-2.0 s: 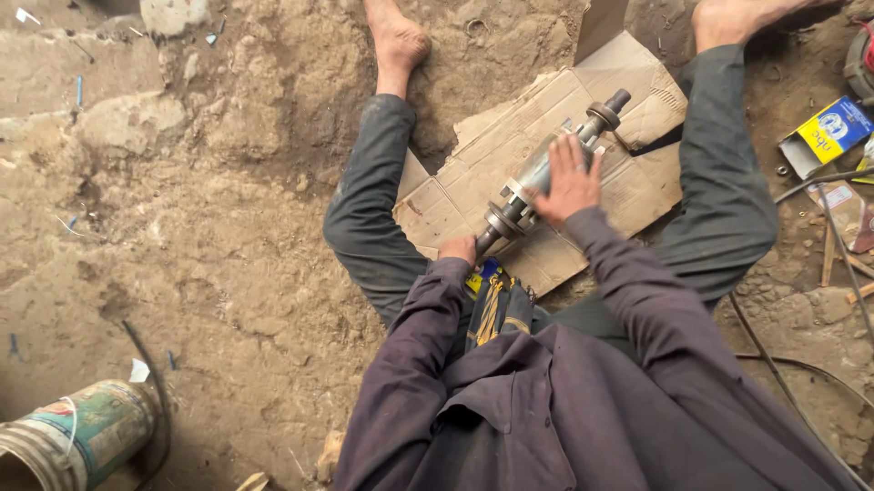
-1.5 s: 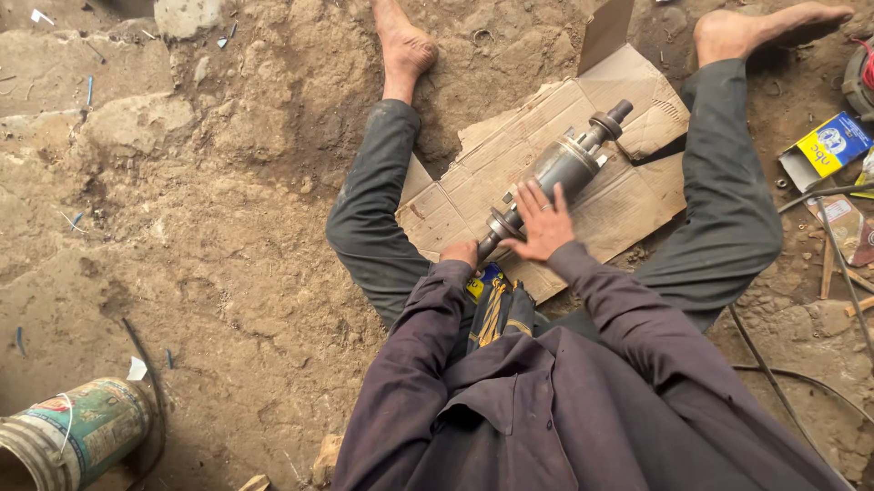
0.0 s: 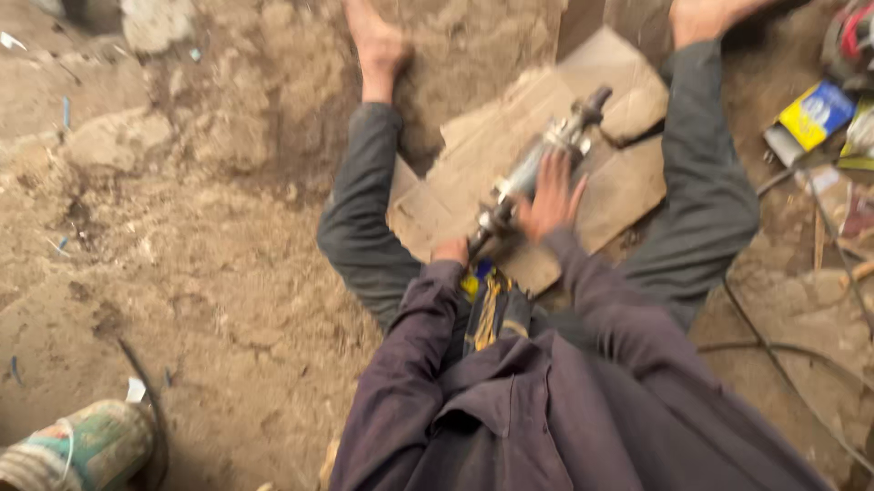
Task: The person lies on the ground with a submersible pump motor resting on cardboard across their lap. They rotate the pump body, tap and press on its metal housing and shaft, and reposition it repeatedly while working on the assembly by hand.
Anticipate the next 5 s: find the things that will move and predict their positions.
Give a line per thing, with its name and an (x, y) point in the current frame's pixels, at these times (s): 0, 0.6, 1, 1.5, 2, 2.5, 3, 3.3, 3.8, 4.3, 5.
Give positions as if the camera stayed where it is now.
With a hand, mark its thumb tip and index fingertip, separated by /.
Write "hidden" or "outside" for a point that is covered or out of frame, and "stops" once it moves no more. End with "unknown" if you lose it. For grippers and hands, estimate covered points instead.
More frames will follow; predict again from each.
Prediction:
metal motor rotor with shaft and bearings: (541, 166) (545, 167) (544, 169) (548, 172) (545, 179) (535, 196) (532, 199) (521, 187) (508, 174) (498, 168) (529, 179)
small dark piece of sandpaper: hidden hidden hidden hidden (590, 177) (636, 121) (594, 177) (578, 185) (564, 141) (511, 122) (578, 150)
left hand: (473, 243)/(471, 237) (474, 265)/(472, 244) (478, 263)/(475, 245) (479, 274)/(473, 248) (478, 280)/(469, 251) (470, 293)/(460, 266) (466, 294)/(458, 270) (442, 281)/(440, 257) (456, 286)/(451, 258) (472, 284)/(462, 257) (467, 285)/(452, 255)
right hand: (500, 198)/(538, 157) (501, 190)/(556, 165) (507, 187)/(563, 164) (550, 192)/(559, 176) (581, 162)/(592, 147) (643, 88)/(636, 92) (611, 147)/(588, 152) (602, 158)/(588, 154) (560, 122)/(562, 120) (503, 118)/(510, 106) (572, 137)/(578, 135)

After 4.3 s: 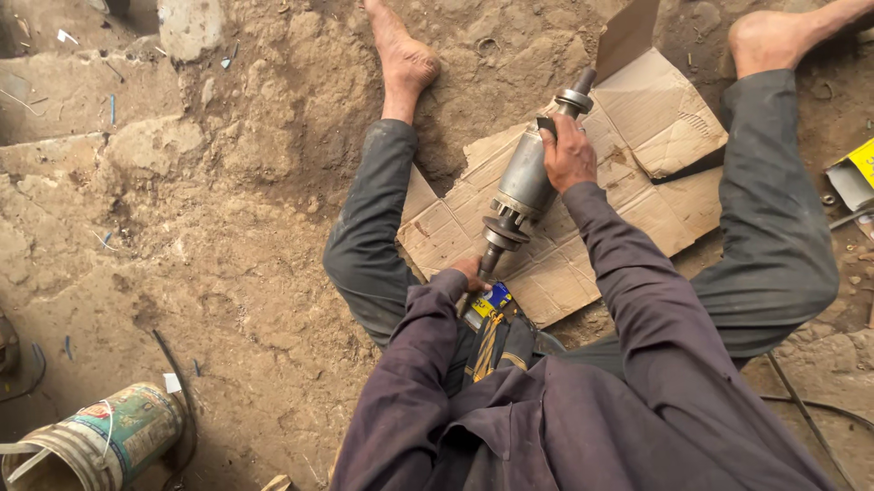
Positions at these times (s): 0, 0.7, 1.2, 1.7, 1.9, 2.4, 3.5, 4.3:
metal motor rotor with shaft and bearings: (531, 175) (564, 187) (573, 181) (576, 179) (577, 178) (579, 180) (586, 180) (587, 177)
small dark piece of sandpaper: (548, 128) (619, 162) hidden hidden hidden hidden hidden hidden
left hand: (496, 290)/(489, 261) (491, 291)/(478, 258) (512, 290)/(500, 261) (536, 253)/(504, 211) (552, 256)/(508, 208) (553, 257)/(519, 232) (556, 258)/(520, 231) (562, 258)/(521, 226)
right hand: (539, 124)/(548, 111) (613, 148)/(621, 145) (612, 165)/(613, 150) (557, 211)/(580, 161) (554, 222)/(575, 165) (547, 217)/(585, 171) (545, 221)/(583, 180) (562, 213)/(593, 173)

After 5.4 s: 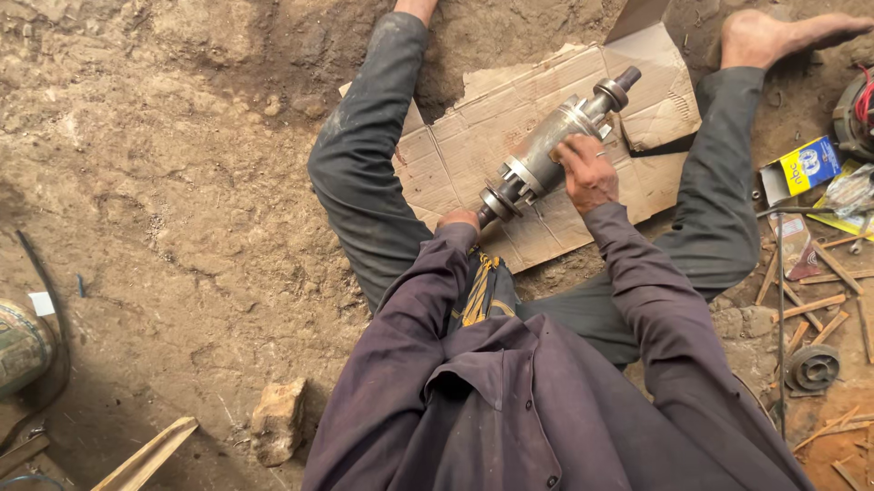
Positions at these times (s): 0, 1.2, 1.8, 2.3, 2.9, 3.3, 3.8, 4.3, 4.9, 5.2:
right hand: (555, 158)/(555, 137) (504, 177)/(545, 134) (515, 171)/(555, 133) (506, 187)/(549, 154) (518, 172)/(567, 146) (501, 187)/(550, 158) (515, 174)/(560, 145) (502, 188)/(549, 156) (503, 180)/(548, 146) (522, 175)/(575, 153)

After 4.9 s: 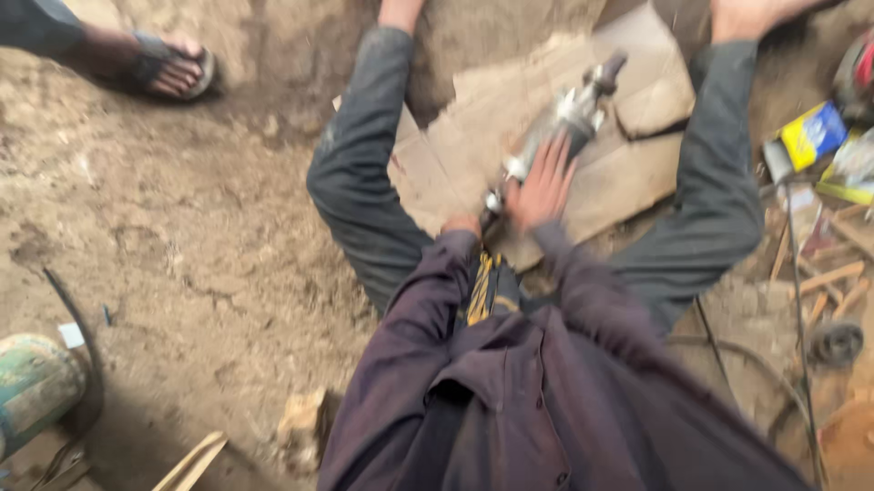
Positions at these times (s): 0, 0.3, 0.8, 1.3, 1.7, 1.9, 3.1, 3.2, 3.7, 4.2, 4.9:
metal motor rotor with shaft and bearings: (552, 139) (548, 141) (549, 142) (548, 142) (553, 139) (560, 139) (559, 144) (564, 141) (559, 143) (553, 143) (534, 128)
right hand: (503, 176)/(546, 139) (522, 170)/(573, 142) (502, 193)/(534, 148) (530, 170)/(575, 137) (527, 157)/(568, 123) (512, 188)/(539, 143) (526, 171)/(558, 121) (515, 191)/(546, 134) (532, 181)/(547, 129) (518, 176)/(548, 134) (510, 153)/(536, 114)

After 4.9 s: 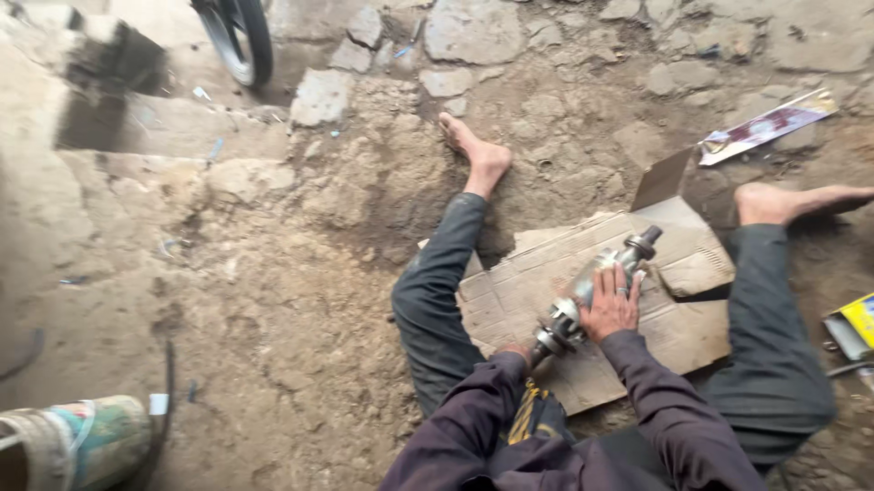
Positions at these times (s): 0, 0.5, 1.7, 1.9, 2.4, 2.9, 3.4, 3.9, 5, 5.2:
metal motor rotor with shaft and bearings: (591, 289) (599, 285) (598, 285) (601, 290) (596, 294) (597, 299) (602, 294) stops
right hand: (569, 308)/(593, 277) (552, 319)/(583, 284) (571, 308)/(593, 269) (562, 305)/(592, 268) (569, 313)/(590, 274) (573, 311)/(601, 277) (563, 322)/(584, 279) (568, 310)/(600, 276) (599, 333)/(589, 320) (604, 320)/(598, 308)

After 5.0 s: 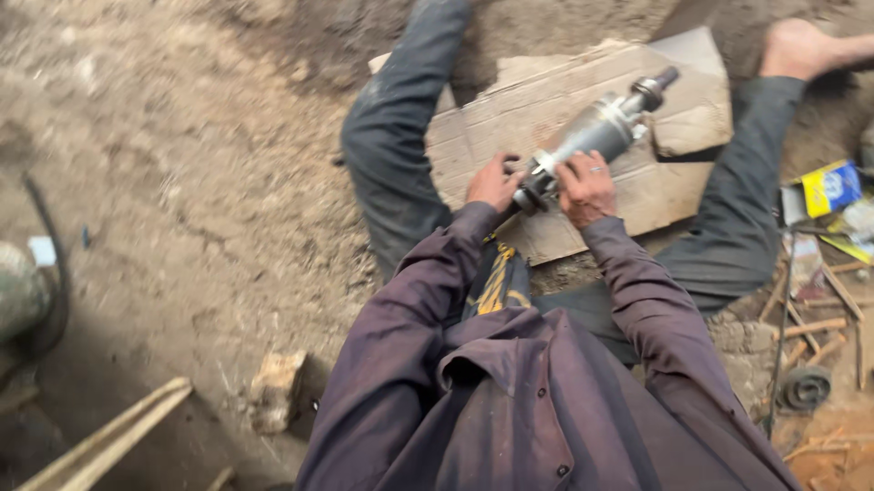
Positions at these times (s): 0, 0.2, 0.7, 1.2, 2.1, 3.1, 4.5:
metal motor rotor with shaft and bearings: (591, 140) (587, 136) (591, 142) (591, 142) (589, 147) (587, 150) (578, 155)
left hand: (525, 170)/(517, 153) (531, 165)/(523, 146) (549, 169)/(550, 169) (544, 160)/(552, 168) (526, 164)/(527, 160) (521, 165)/(520, 160) (490, 214)/(484, 203)
right hand: (564, 179)/(558, 164) (573, 164)/(570, 151) (566, 193)/(566, 174) (567, 183)/(565, 177) (562, 181)/(583, 146) (549, 172)/(587, 136) (593, 125)/(587, 114)

